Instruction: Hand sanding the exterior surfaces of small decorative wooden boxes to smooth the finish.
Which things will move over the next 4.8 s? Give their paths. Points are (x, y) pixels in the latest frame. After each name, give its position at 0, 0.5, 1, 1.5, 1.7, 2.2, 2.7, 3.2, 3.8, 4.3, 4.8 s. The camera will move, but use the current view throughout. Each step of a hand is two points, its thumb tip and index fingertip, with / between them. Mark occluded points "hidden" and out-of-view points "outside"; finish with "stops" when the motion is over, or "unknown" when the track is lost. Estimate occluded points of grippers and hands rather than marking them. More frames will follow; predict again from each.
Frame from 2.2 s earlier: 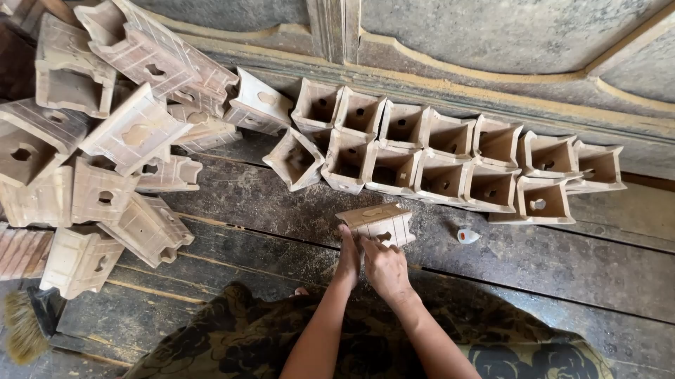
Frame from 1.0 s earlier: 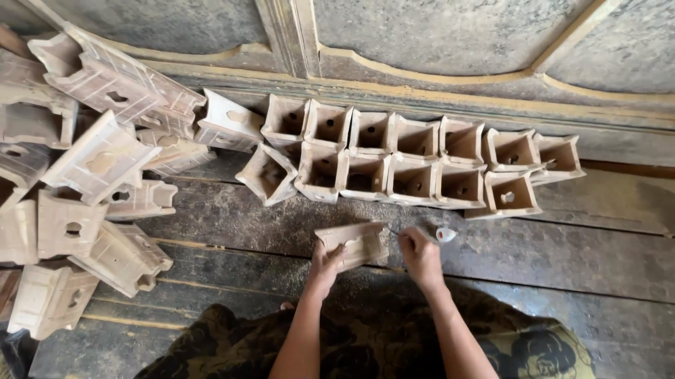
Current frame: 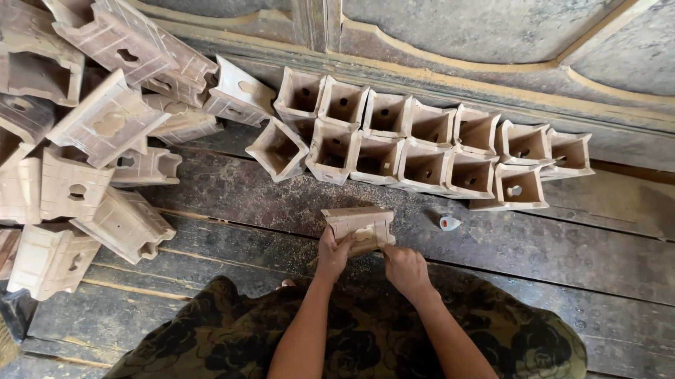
tapered wooden box with cutouts: (360, 230) (361, 228) (361, 226) (362, 226) (364, 227) (365, 225) (370, 222) (371, 224) (373, 222) (363, 221) (366, 216)
small thin sanding strip: (382, 249) (394, 227) (390, 242) hidden hidden hidden hidden hidden (391, 240) (420, 222) (407, 219)
left hand: (356, 233)/(345, 219) (357, 234)/(347, 224) (359, 229)/(350, 221) (338, 213)/(345, 211) (339, 220)/(343, 216) (331, 229)/(359, 224) (342, 221)/(344, 218) (342, 216)/(345, 221) (344, 209)/(346, 216) (368, 250)/(347, 229) (362, 230)/(354, 226)
right hand: (390, 252)/(383, 251) (405, 230)/(398, 224) (397, 244)/(395, 245) (368, 237)/(364, 234) (370, 236)/(366, 231) (367, 256)/(363, 257) (365, 236)/(359, 231) (368, 253)/(365, 254) (402, 247)/(402, 250) (430, 230)/(424, 227) (409, 226)/(405, 216)

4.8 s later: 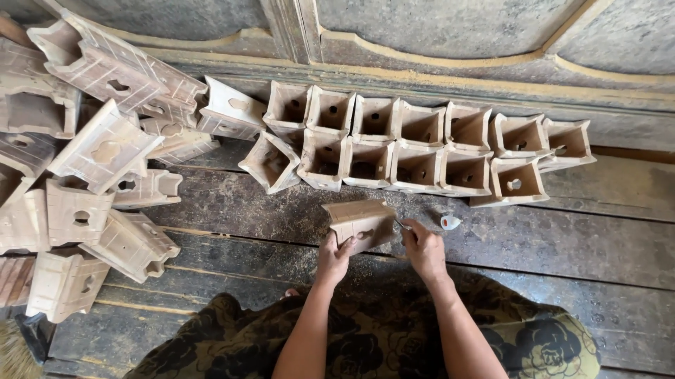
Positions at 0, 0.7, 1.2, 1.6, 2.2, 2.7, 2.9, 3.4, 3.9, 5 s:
tapered wooden box with cutouts: (361, 224) (359, 223) (358, 225) (360, 225) (358, 229) (361, 225) (361, 230) (373, 227) (372, 219) (348, 235)
small thin sanding strip: (401, 224) (382, 235) (398, 226) (393, 222) (392, 244) (414, 229) (413, 231) (428, 219) (432, 212) hidden
left hand: (357, 239)/(350, 235) (354, 237)/(350, 230) (354, 238)/(350, 231) (355, 239)/(350, 230) (340, 220)/(339, 222) (358, 250)/(348, 236) (358, 243)/(351, 238) (364, 252)/(356, 250) (350, 249)/(350, 234) (327, 259)/(330, 240)
right hand: (404, 231)/(399, 222) (387, 242)/(381, 238) (406, 232)/(399, 227) (396, 229)/(392, 221) (394, 249)/(392, 243) (420, 238)/(416, 235) (422, 239)/(416, 229) (427, 226)/(422, 224) (431, 217)/(426, 220) (454, 220)/(446, 220)

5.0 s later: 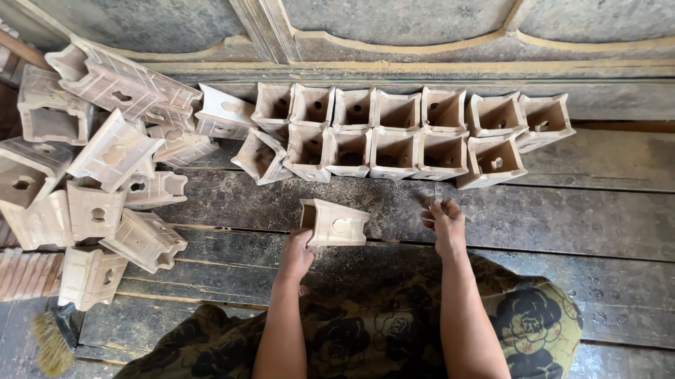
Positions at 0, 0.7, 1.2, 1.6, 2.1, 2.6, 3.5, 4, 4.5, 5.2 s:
tapered wooden box with cutouts: (335, 223) (336, 221) (361, 201) (364, 197) (363, 194) (367, 193) (317, 200) (337, 211) (305, 200) (316, 198)
left hand: (316, 248)/(318, 229) (317, 243)/(319, 229) (338, 228)/(337, 212) (361, 227)/(343, 200) (373, 223)/(336, 200) (366, 227)/(336, 202) (303, 207)/(306, 207) (316, 216)/(321, 217) (279, 215)/(285, 210) (289, 207)/(299, 212)
right hand: (437, 202)/(430, 203) (364, 229)/(363, 229) (392, 211)/(389, 214) (396, 213)/(392, 214) (394, 213)/(391, 214) (404, 210)/(403, 212) (403, 227)/(404, 227) (379, 227)/(382, 215) (307, 254)/(320, 242) (370, 220)/(371, 205)

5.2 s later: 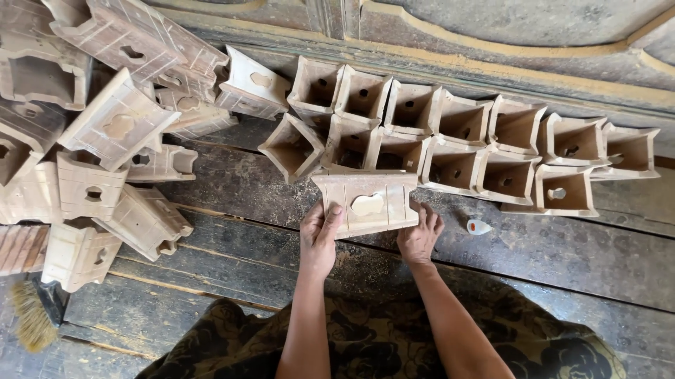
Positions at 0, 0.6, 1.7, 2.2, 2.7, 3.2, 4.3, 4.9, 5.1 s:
tapered wooden box with cutouts: (367, 202) (400, 216) (395, 213) (372, 199) (378, 200) (381, 203) (375, 200) stops
left hand: (335, 209)/(344, 215) (372, 216)/(380, 223) (368, 216)/(375, 218) (341, 205)/(351, 210) (352, 206)/(358, 214) (357, 207)/(366, 214) (340, 207)/(350, 216) (333, 206)/(340, 192) (338, 204)/(347, 188)
right hand: (402, 219)/(406, 204) (430, 237)/(427, 242) (388, 250)/(428, 209) (403, 226)/(410, 222) (431, 219)/(428, 222) (384, 238)/(380, 227) (401, 231)/(402, 234) (439, 212)/(436, 216) (413, 219)/(411, 222)

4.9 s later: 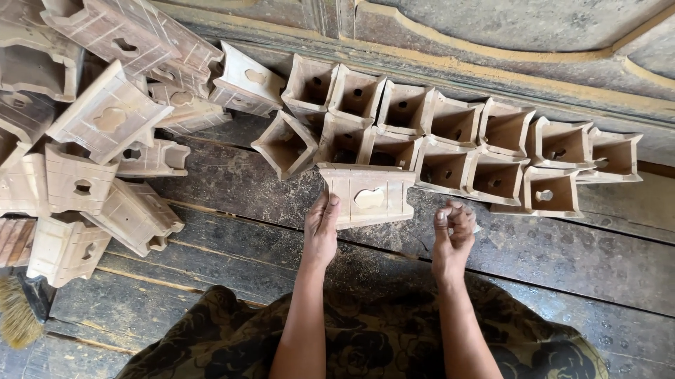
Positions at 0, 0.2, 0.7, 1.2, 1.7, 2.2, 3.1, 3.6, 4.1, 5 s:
tapered wooden box with cutouts: (367, 195) (371, 196) (378, 196) (377, 197) (388, 200) (377, 192) (383, 198) stops
small white glue bottle: (476, 227) (476, 227) (476, 227) (476, 227) (476, 227) (476, 227) (466, 239) (415, 252) (408, 257) (401, 255)
left hand: (332, 204)/(339, 190) (337, 202)/(346, 187) (346, 202)/(355, 199) (346, 198)/(360, 187) (359, 205)/(369, 192) (342, 206)/(346, 189) (342, 217)/(349, 195) (358, 212)/(367, 191) (358, 211)/(362, 219) (358, 212)/(366, 214)
right hand: (437, 212)/(434, 216) (411, 217)/(409, 220) (392, 220)/(400, 219) (387, 231)/(411, 208) (388, 222)/(424, 203) (460, 237)/(493, 240) (447, 237)/(473, 232) (411, 252)/(420, 242) (409, 255)/(410, 247) (405, 257)/(404, 248)

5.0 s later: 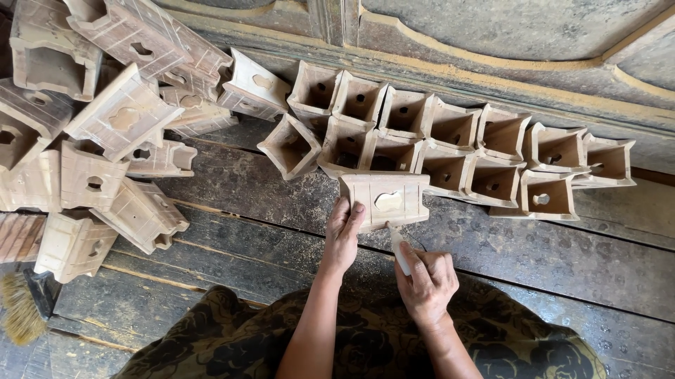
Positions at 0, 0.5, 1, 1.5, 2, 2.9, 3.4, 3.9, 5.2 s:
small white glue bottle: (401, 251) (399, 251) (397, 253) (398, 254) (401, 254) (398, 254) (398, 253) (413, 248) (461, 225)
left hand: (360, 208)/(367, 211) (361, 208)/(365, 215) (362, 209)/(366, 214) (360, 208)/(364, 215) (360, 209)/(367, 208) (359, 209)/(368, 208) (360, 210)/(368, 205) (357, 208)/(366, 207) (339, 200)/(344, 211)
right hand: (405, 252)/(403, 243) (402, 253)/(400, 244) (399, 255)/(399, 246) (401, 255)/(399, 245) (403, 254)/(403, 247) (399, 255)/(399, 246) (399, 254)/(400, 245) (412, 247)/(417, 238) (452, 224)/(470, 225)

